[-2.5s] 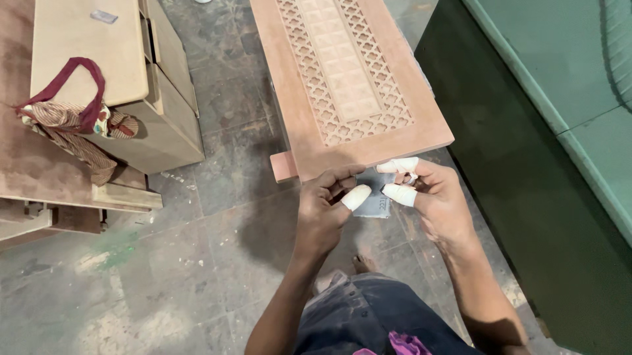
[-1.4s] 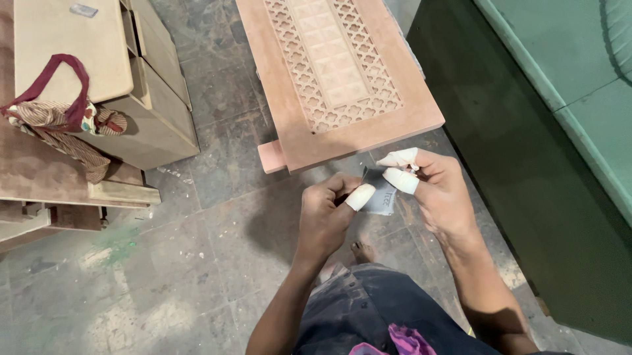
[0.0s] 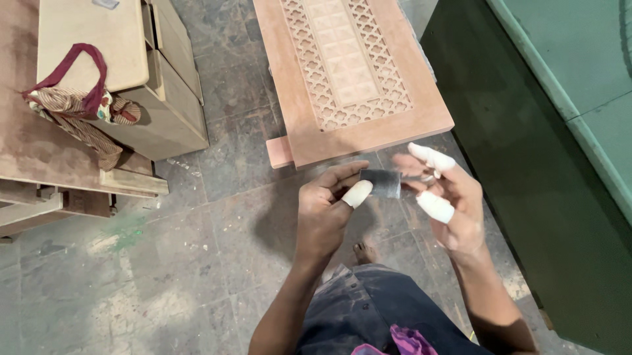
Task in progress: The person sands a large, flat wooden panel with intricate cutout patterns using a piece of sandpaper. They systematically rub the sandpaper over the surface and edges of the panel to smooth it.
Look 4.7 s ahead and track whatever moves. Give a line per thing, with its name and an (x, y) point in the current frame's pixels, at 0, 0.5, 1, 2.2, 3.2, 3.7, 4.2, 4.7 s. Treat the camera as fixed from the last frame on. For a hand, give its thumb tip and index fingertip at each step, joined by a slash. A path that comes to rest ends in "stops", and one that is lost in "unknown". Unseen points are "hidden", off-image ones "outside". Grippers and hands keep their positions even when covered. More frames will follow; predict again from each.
small grey piece of sandpaper: (381, 183) (377, 187) (347, 207) (482, 129) (417, 112) (412, 112) (418, 109) (420, 121)
left hand: (368, 187)/(366, 165) (369, 195)/(374, 175) (332, 208)/(340, 199) (475, 132)/(476, 128) (415, 130)/(403, 119) (418, 131)/(403, 120) (418, 133)/(405, 124) (417, 131)/(405, 129)
right hand: (417, 192)/(419, 157) (392, 192)/(389, 174) (362, 213)/(353, 195) (490, 138)/(479, 131) (430, 107)/(422, 109) (432, 113)/(422, 116) (424, 106)/(420, 109) (432, 119)/(423, 121)

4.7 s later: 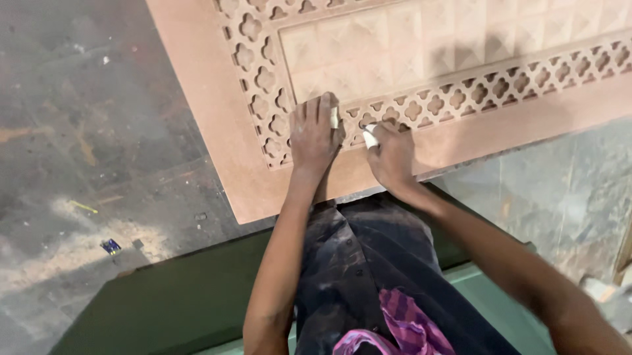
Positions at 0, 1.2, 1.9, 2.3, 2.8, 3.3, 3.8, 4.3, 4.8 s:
small grey piece of sandpaper: (365, 127) (390, 120) (382, 115) (379, 118) (376, 117) (384, 124) (388, 136) (388, 124) (390, 138)
left hand: (339, 119)/(329, 91) (346, 126)/(332, 90) (350, 123)/(335, 88) (348, 121)/(335, 87) (349, 120)/(335, 87) (356, 126)/(344, 90) (350, 132)/(349, 102) (356, 127)/(352, 103) (361, 133)/(359, 109)
right hand: (373, 144)/(367, 130) (408, 133)/(394, 126) (394, 135)/(389, 126) (393, 137)/(385, 129) (386, 135)/(375, 121) (394, 134)/(391, 132) (395, 149)/(391, 140) (389, 147)/(382, 127) (395, 149)/(385, 136)

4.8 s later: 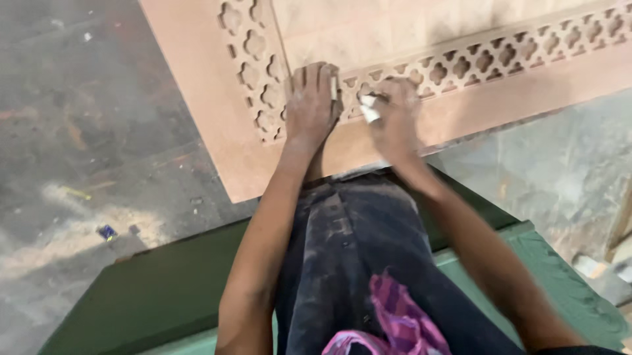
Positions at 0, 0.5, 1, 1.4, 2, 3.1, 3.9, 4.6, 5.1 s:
small grey piece of sandpaper: (368, 100) (366, 89) (414, 93) (386, 91) (395, 91) (395, 75) (405, 127) (398, 78) (421, 70)
left hand: (335, 93)/(331, 64) (337, 94)/(335, 68) (339, 95)/(334, 68) (337, 96)/(330, 70) (337, 95)/(329, 67) (344, 95)/(337, 76) (394, 115)/(400, 110) (361, 98)/(355, 82) (360, 94)/(345, 71)
right hand: (373, 112)/(362, 96) (375, 99)/(369, 79) (418, 100)/(407, 87) (394, 111)/(390, 96) (407, 99)/(399, 92) (392, 86)/(386, 75) (407, 138)/(401, 119) (406, 103)/(397, 92) (430, 80)/(417, 71)

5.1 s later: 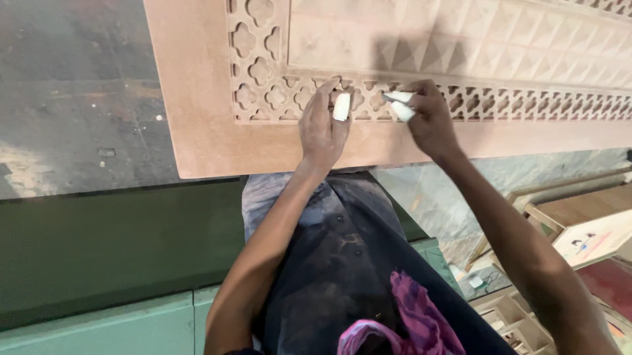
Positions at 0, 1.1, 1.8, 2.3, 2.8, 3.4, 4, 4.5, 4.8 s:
small grey piece of sandpaper: (393, 101) (378, 96) (383, 92) (382, 92) hidden hidden (390, 93) (399, 98) (396, 96)
left hand: (344, 106)/(336, 80) (351, 103)/(336, 80) (355, 107)/(341, 77) (362, 100)/(341, 75) (363, 102)/(349, 79) (368, 97)/(355, 80) (368, 98)/(353, 81) (370, 100)/(354, 87) (372, 101)/(356, 86)
right hand: (398, 112)/(389, 100) (395, 117)/(379, 107) (407, 116)/(390, 103) (395, 110)/(384, 99) (395, 100)/(390, 89) (411, 93)/(398, 98) (398, 110)/(385, 96) (411, 111)/(403, 103) (423, 94)/(404, 92)

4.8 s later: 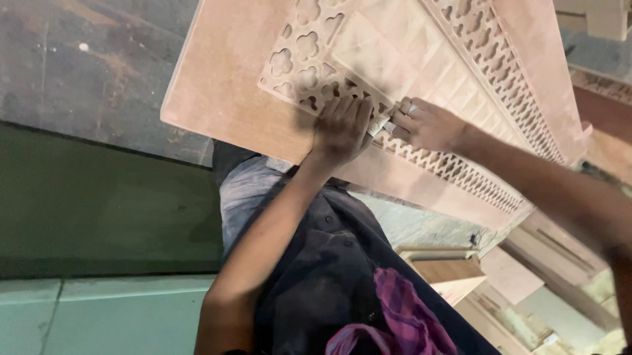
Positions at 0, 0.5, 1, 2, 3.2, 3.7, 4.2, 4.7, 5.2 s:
small grey piece of sandpaper: (385, 127) (387, 121) (382, 118) hidden (395, 123) (387, 104) (392, 105) (385, 99) hidden
left hand: (376, 121)/(367, 103) (375, 113)/(372, 93) (380, 116)/(372, 106) (387, 127)/(372, 106) (381, 120)/(374, 104) (376, 122)/(372, 100) (378, 119)/(372, 100) (373, 115)/(373, 101) (356, 133)/(365, 107)
right hand: (409, 133)/(394, 125) (399, 140)/(391, 128) (394, 135)/(389, 125) (387, 139)/(386, 126) (396, 126)/(390, 121) (398, 131)/(394, 120) (390, 107)/(385, 108) (384, 102)/(377, 104) (384, 112)/(383, 107)

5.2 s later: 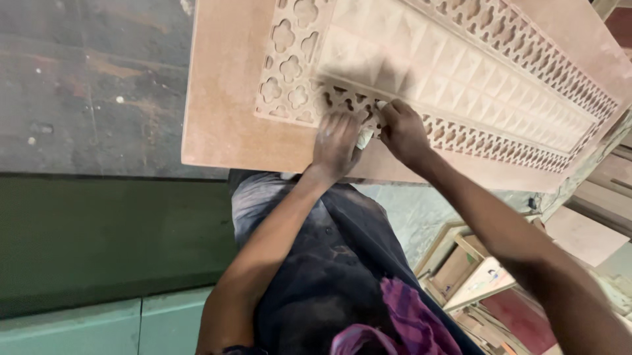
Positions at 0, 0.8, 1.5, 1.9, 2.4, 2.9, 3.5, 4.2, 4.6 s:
small grey piece of sandpaper: hidden hidden (360, 95) (359, 94) (357, 93) hidden hidden (413, 159) (422, 178)
left hand: (358, 147)/(360, 123) (362, 135)/(358, 118) (356, 132)/(356, 116) (357, 132)/(357, 117) (322, 121)/(320, 111) (318, 122)/(317, 113) (321, 126)/(319, 112) (351, 144)/(349, 107) (376, 159)/(376, 128)
right hand: (381, 122)/(378, 118) (377, 110)/(375, 110) (363, 108)/(359, 104) (355, 115)/(360, 111) (356, 94)/(357, 94) (358, 104)/(352, 101) (366, 98)/(363, 100) (415, 163)/(407, 166) (416, 179)/(413, 170)

